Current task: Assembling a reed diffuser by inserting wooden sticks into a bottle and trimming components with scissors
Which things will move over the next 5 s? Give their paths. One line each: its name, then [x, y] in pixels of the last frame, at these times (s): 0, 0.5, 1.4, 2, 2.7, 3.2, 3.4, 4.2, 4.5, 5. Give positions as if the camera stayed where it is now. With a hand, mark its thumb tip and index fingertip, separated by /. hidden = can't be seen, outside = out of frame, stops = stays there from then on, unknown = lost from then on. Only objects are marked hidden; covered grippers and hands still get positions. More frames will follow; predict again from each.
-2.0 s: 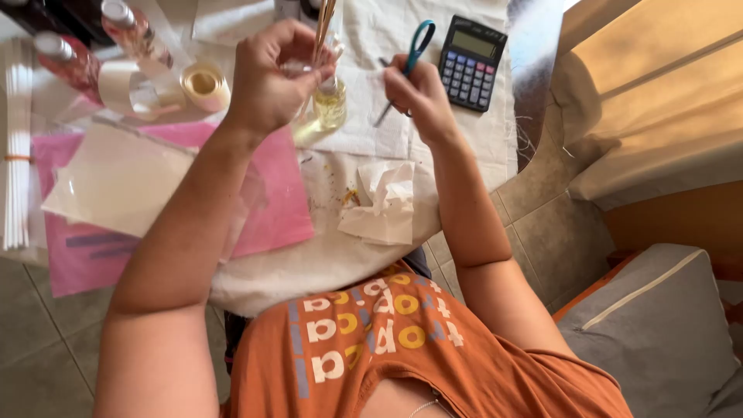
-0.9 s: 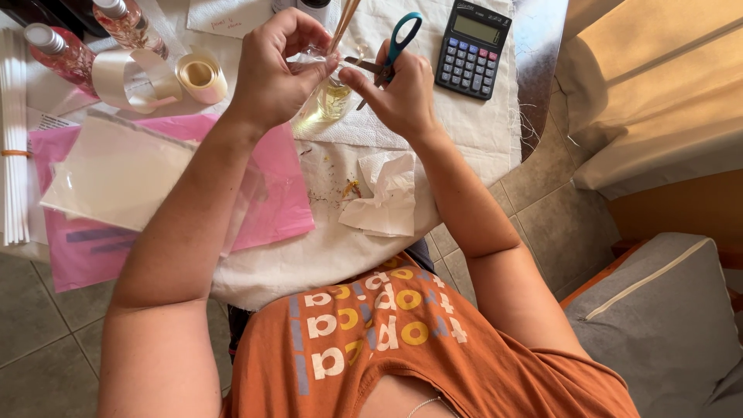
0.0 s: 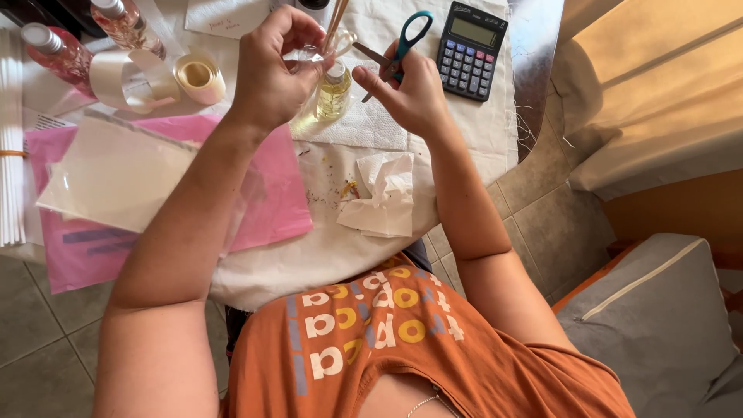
teal-handled scissors: [392, 65] [407, 57] [373, 89] [366, 68] [384, 72] [380, 90] [399, 109] [401, 114] [375, 90] [358, 74]
left hand: [337, 61]/[320, 40] [319, 92]/[303, 58] [342, 65]/[333, 63] [346, 66]/[337, 61] [324, 59]/[329, 58] [329, 60]/[335, 56] [322, 55]/[325, 57] [327, 49]/[323, 54] [327, 54]/[327, 51] [333, 54]/[325, 53]
right hand: [353, 72]/[387, 77] [400, 47]/[395, 60] [346, 106]/[391, 79] [326, 90]/[381, 62] [342, 107]/[400, 71] [369, 141]/[410, 119] [377, 171]/[417, 134] [380, 177]/[418, 136] [342, 109]/[392, 80] [331, 83]/[375, 63]

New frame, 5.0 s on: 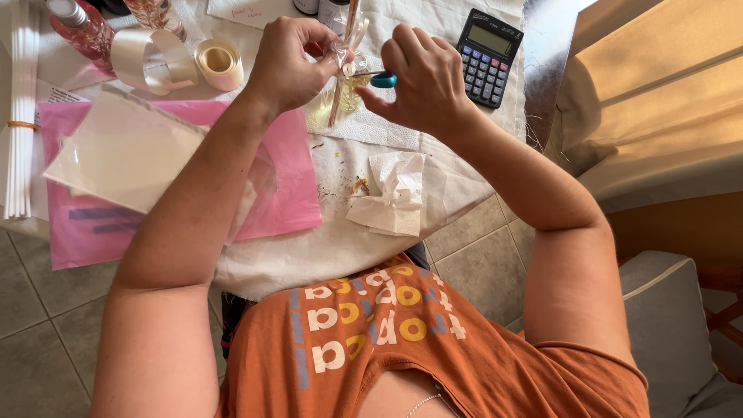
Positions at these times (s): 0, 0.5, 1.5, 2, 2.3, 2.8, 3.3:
teal-handled scissors: [377, 78] [379, 108] [378, 73] [385, 135] [392, 79] [383, 82] [436, 109]
left hand: [353, 56]/[345, 55] [340, 47]/[346, 47] [350, 57]/[350, 55] [343, 51]/[346, 46] [351, 54]/[348, 50] [354, 58]/[351, 56] [360, 59]/[367, 55]
right hand: [349, 85]/[394, 69] [409, 128]/[396, 129] [343, 90]/[398, 69] [356, 184]/[402, 153] [350, 99]/[405, 78] [343, 105]/[383, 85] [409, 130]/[441, 101]

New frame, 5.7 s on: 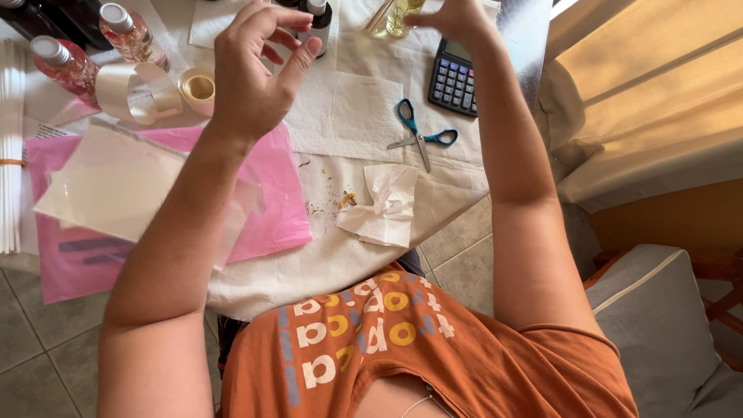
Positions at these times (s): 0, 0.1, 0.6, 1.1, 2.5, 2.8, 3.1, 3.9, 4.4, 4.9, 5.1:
wrapped yellow diffuser bottle with reeds: [402, 16] [406, 11] [373, 85] [366, 91] [406, 11] outside outside [422, 35] stops
black calculator: [454, 79] [454, 79] [454, 79] [492, 65] [489, 78] stops
flat white paper towel: [346, 114] [346, 114] [346, 114] [346, 114] [458, 23] [396, 56] stops
stack of clear cellophane bags: [116, 186] [116, 186] [116, 186] [116, 186] [116, 186] [116, 186] [116, 186] [116, 186] [149, 202] [151, 199] [143, 182]
left hand: [319, 37]/[313, 25] [314, 32]/[308, 20] [303, 22]/[302, 13] [300, 29]/[299, 19] [410, 39]/outside [447, 20]/outside [445, 28]/outside [169, 261]/[162, 263] [262, 278]/[235, 236] [272, 269]/[256, 240] [234, 250]/[245, 240]
right hand: [401, 28]/outside [395, 26]/outside [352, 106]/[369, 74] [445, 91]/[440, 71] [458, 14]/[470, 7] [462, 2]/outside outside [458, 337]/[466, 344] [451, 164]/[431, 156] [402, 191]/[401, 169] [388, 232]/[374, 210]

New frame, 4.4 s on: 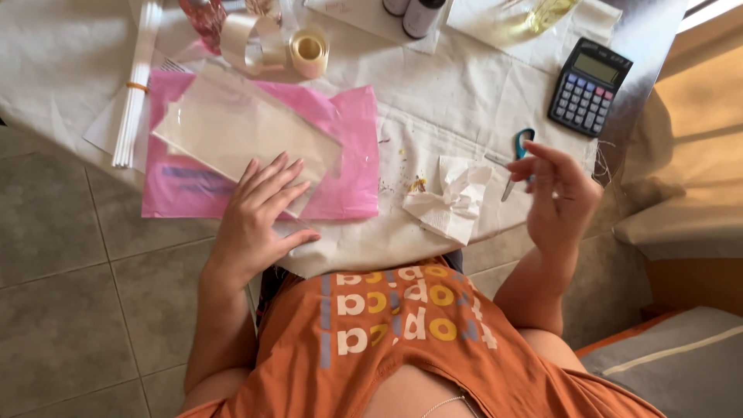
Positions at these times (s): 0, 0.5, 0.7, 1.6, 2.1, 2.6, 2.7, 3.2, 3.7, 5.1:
stack of clear cellophane bags: [246, 137] [248, 135] [243, 119] [247, 107] [247, 107] [234, 106] [234, 104] [236, 113] [233, 108] [204, 103]
single clear cellophane bag: hidden hidden hidden hidden hidden hidden hidden [294, 126] [301, 124] [415, 73]
left hand: [324, 232]/[310, 186] [335, 226]/[328, 195] [302, 201]/[315, 194] [295, 175]/[309, 163] [304, 168]/[305, 157] [327, 172]/[330, 160] [324, 172]/[328, 160] [319, 169]/[324, 158] [316, 170]/[321, 160] [320, 188]/[297, 110]
right hand: [539, 160]/[520, 147] [481, 177]/[486, 154] [453, 217]/[445, 192] [325, 180]/[310, 174] [324, 185]/[311, 185] [310, 160]/[288, 149] [314, 162]/[308, 163] [313, 158]/[321, 166] [306, 172]/[302, 152] [447, 45]/[446, 53]

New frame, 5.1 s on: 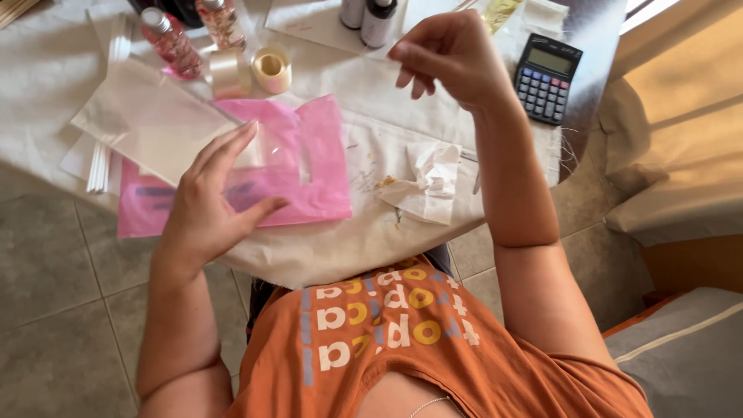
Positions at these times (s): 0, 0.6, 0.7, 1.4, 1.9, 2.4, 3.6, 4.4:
single clear cellophane bag: [366, 81] [361, 61] [356, 60] [376, 57] [346, 45] [370, 44] [381, 48] [390, 62]
left hand: [288, 197]/[258, 127] [344, 47]/[337, 44] [337, 36]/[325, 35] [342, 45]/[344, 37] [359, 69]/[352, 24] [353, 52]/[327, 25] [365, 72]/[360, 53] [362, 56]/[352, 42]
right hand: [391, 53]/[393, 61] [389, 61]/[384, 65] [384, 68]/[380, 67] [398, 59]/[401, 60] [401, 86]/[362, 60] [437, 27]/[428, 31] [386, 92]/[395, 48] [501, 177]/[498, 125]

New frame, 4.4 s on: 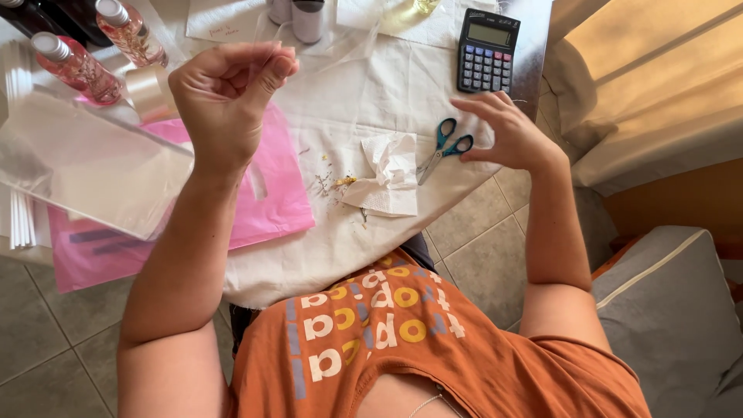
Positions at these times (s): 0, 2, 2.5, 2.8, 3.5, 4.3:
teal-handled scissors: [440, 152] [318, 26] [300, 74] [309, 66] [349, 58] hidden
single clear cellophane bag: [325, 64] [296, 42] [293, 48] [295, 33] [305, 14] hidden
left hand: [293, 61]/[279, 48] [290, 63]/[289, 43] [279, 57]/[278, 36] [294, 74]/[295, 59] [298, 53]/outside [384, 60]/[385, 49]
right hand: [461, 160]/[450, 109] [330, 31]/outside [315, 58]/[313, 43] [329, 49]/[318, 28] [351, 42]/[353, 30] [404, 43]/[412, 53]

